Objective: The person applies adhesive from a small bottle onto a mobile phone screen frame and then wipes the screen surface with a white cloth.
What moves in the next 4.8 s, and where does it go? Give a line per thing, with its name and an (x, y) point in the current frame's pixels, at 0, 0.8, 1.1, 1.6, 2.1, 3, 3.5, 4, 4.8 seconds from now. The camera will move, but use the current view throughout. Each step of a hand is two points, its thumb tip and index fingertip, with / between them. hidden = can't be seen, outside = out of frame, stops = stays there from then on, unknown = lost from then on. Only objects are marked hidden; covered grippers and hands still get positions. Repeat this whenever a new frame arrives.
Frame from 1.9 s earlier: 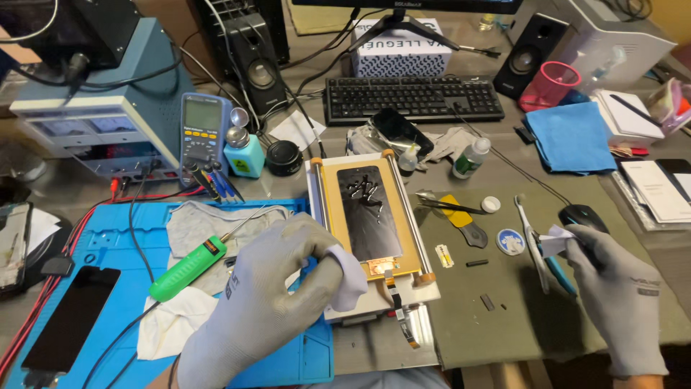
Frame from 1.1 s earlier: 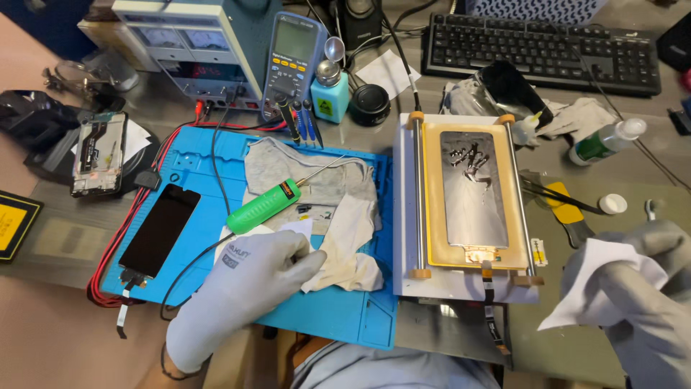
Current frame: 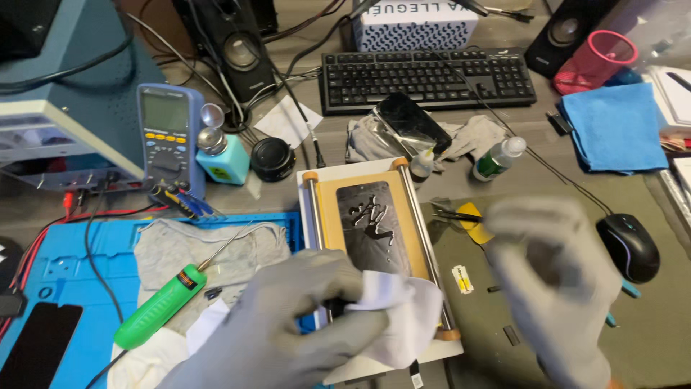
white cloth wipe: (399, 314) (277, 230) (271, 224) (283, 221) (291, 213) (321, 256) (433, 362) (468, 273) (396, 232)
small bottle with green label: (498, 159) (484, 184) (422, 197) (394, 189) (417, 185) (541, 151) stops
left hand: (377, 313)/(361, 321) (273, 233)/(270, 201) (254, 214)/(265, 234) (259, 226)/(279, 228) (270, 215)/(272, 235) (305, 259)/(338, 271) (397, 382)/(411, 364) (364, 342)/(368, 323) (343, 305)/(342, 283)
right hand: (504, 231)/(491, 230) (473, 206)/(482, 152) (449, 181)/(426, 162) (408, 150)/(400, 160) (425, 193)/(413, 151) (560, 177)/(571, 185) unknown

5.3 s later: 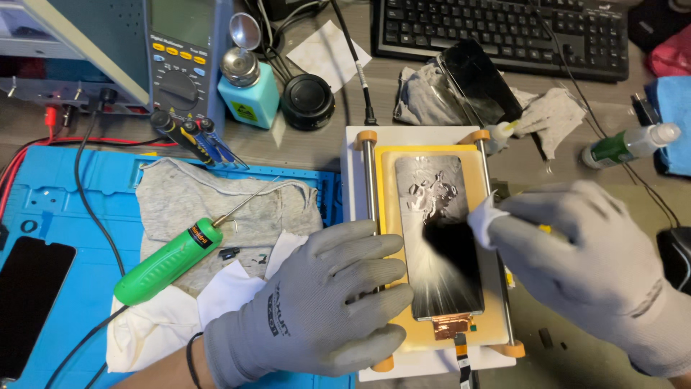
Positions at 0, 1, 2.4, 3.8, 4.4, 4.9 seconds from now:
white cloth wipe: (485, 221) (515, 311) (485, 382) (437, 211) (444, 193) (447, 202)
left hand: (401, 311)/(403, 298) (410, 354)/(412, 288) (410, 349)/(410, 285) outside/(403, 283) outside/(402, 285) outside/(402, 284)
right hand: (487, 226)/(501, 245) (525, 328)/(506, 313) (483, 386)/(468, 367) (479, 217)/(440, 209) (485, 208)/(444, 195) (501, 215)/(443, 203)

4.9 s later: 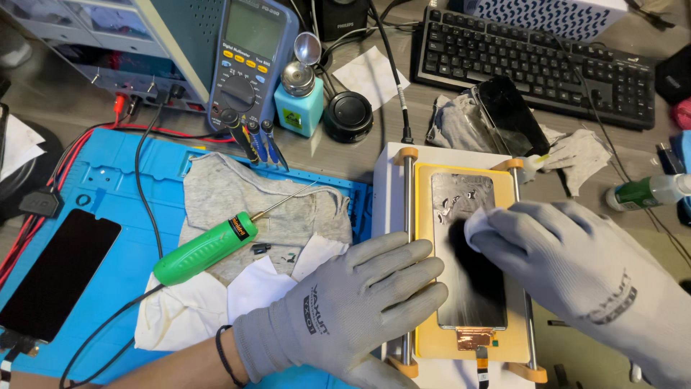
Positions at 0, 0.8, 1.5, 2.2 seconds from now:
white cloth wipe: (478, 226) (479, 209) (449, 204) (456, 219)
right hand: (532, 244)/(476, 226) (519, 233)/(475, 215) (495, 224)/(452, 212) (489, 235)/(454, 224)

